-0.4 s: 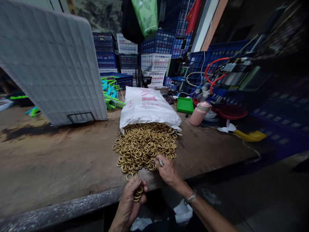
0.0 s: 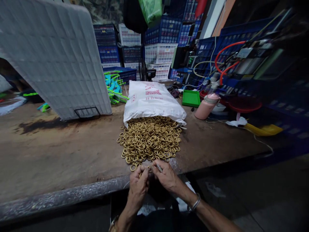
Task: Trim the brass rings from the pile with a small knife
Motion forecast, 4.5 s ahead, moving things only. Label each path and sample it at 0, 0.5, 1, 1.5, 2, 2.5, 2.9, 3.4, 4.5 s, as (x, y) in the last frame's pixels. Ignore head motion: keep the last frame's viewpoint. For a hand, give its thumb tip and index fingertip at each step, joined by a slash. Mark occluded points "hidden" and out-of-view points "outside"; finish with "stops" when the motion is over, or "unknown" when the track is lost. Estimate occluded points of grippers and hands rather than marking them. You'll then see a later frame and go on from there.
small knife with white-wrapped handle: (159, 168) (159, 162) (158, 166) (158, 167) (154, 167) (150, 145) (154, 147) (156, 165) (156, 167)
bunch of brass rings: hidden hidden hidden hidden hidden (142, 185) (140, 176) hidden hidden
brass ring: hidden hidden hidden hidden hidden hidden hidden (148, 167) (155, 183)
left hand: (149, 168)/(149, 174) (151, 172)/(150, 166) (152, 171)/(153, 174) (149, 167)/(149, 176) (152, 174)/(151, 181) (145, 169)/(147, 170) (143, 164)/(143, 166) (149, 169)/(150, 172) (154, 182)/(153, 191)
right hand: (151, 166)/(154, 173) (152, 168)/(155, 175) (152, 165)/(155, 173) (154, 166)/(154, 172) (161, 172)/(155, 169) (153, 146)/(152, 145) (154, 149)/(151, 147) (150, 163)/(152, 168) (163, 173)/(157, 168)

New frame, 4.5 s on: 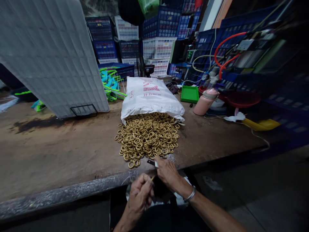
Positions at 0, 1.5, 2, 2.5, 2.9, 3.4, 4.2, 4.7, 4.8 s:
small knife with white-wrapped handle: (154, 164) (163, 156) (160, 153) (156, 158) (157, 155) (158, 154) (156, 155) (154, 160) (151, 162)
right hand: (161, 169)/(155, 164) (157, 154)/(158, 159) (155, 151)/(157, 157) (162, 164)/(155, 160) (161, 159)/(157, 157) (150, 153)/(150, 160) (149, 154)/(152, 161) (151, 160)/(150, 164) (153, 166)/(150, 167)

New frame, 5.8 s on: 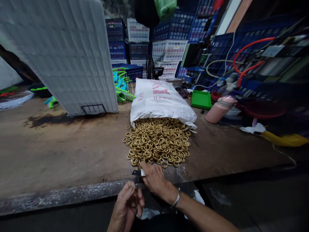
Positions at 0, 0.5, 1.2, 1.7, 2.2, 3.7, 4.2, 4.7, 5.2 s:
small knife with white-wrapped handle: (140, 173) (156, 165) (166, 165) (166, 165) (160, 169) (138, 177) (157, 176) (164, 177) (160, 182)
bunch of brass rings: (134, 199) (136, 187) hidden hidden hidden (130, 201) hidden hidden hidden
brass ring: hidden hidden hidden hidden hidden hidden (149, 179) (157, 184) (156, 181)
left hand: (136, 186)/(136, 189) (139, 173)/(139, 177) (155, 165)/(155, 172) (160, 166)/(159, 173) (156, 165)/(155, 170) (132, 183)/(133, 189) (150, 180)/(149, 187) (157, 183)/(156, 191) (156, 180)/(154, 186)
right hand: (145, 173)/(141, 169) (159, 168)/(153, 162) (161, 167)/(158, 163) (159, 163)/(161, 170) (163, 172)/(158, 171) (143, 179)/(140, 171) (150, 176)/(152, 180) (159, 176)/(159, 182) (165, 189)/(158, 185)

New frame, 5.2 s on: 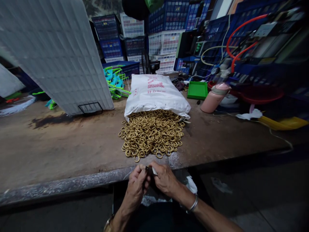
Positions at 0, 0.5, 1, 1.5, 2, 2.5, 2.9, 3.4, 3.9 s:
small knife with white-wrapped handle: (153, 170) (151, 159) (144, 155) (147, 161) (145, 162) (153, 159) (152, 162) (152, 166) (150, 160)
bunch of brass rings: hidden (138, 190) (134, 182) (133, 182) hidden hidden hidden hidden hidden
brass ring: hidden hidden hidden hidden hidden (145, 162) (145, 164) (144, 163) (144, 169)
left hand: (146, 167)/(146, 173) (140, 173)/(145, 181) (135, 169)/(138, 169) (135, 167)/(135, 170) (139, 162)/(139, 164) (144, 161)/(143, 169) (145, 163)/(145, 170) (142, 162)/(143, 168) (143, 169)/(142, 177)
right hand: (157, 176)/(150, 173) (156, 163)/(150, 159) (150, 158)/(146, 154) (150, 164)/(146, 157) (151, 164)/(146, 158) (146, 158)/(147, 163) (146, 160)/(148, 165) (152, 168)/(148, 169) (157, 166)/(152, 162)

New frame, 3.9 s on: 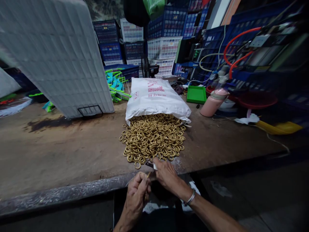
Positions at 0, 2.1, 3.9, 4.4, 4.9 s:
small knife with white-wrapped handle: (153, 166) (159, 158) (144, 145) (149, 142) (162, 155)
left hand: (147, 175)/(146, 183) (150, 164)/(151, 168) unknown
right hand: (160, 172)/(154, 167) (152, 159)/(153, 164) (150, 147)/(147, 145) (154, 145)/(150, 143) (155, 159)/(155, 162)

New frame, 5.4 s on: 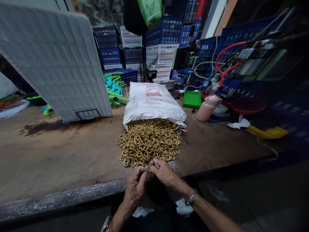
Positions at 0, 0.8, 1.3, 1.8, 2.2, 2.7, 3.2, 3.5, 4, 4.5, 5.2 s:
small knife with white-wrapped handle: (156, 165) (151, 172) (152, 163) (137, 154) (140, 153) (150, 157) (150, 162) (147, 167) (148, 158) (140, 146) (147, 145)
brass ring: (147, 169) (145, 170) (144, 174) (133, 178) hidden hidden hidden hidden hidden hidden hidden
brass ring: hidden hidden hidden hidden hidden (144, 165) (143, 166) (141, 166) (146, 175) (135, 187) hidden
left hand: (148, 173)/(149, 175) (146, 170)/(146, 176) (143, 175)/(145, 181) (133, 171)/(137, 172) (135, 165)/(136, 166) (142, 167)/(144, 166) (142, 166)/(143, 173) (142, 166)/(142, 170) (143, 174)/(147, 181) (137, 172)/(140, 174) (136, 157)/(137, 157)
right hand: (149, 166)/(151, 171) (155, 176)/(150, 175) (159, 166)/(153, 163) (141, 156)/(140, 153) (144, 155)/(141, 153) (144, 160)/(144, 163) (144, 161)/(147, 168) (151, 169)/(147, 170) (155, 162)/(150, 159) (146, 147)/(144, 146) (147, 147)/(146, 148)

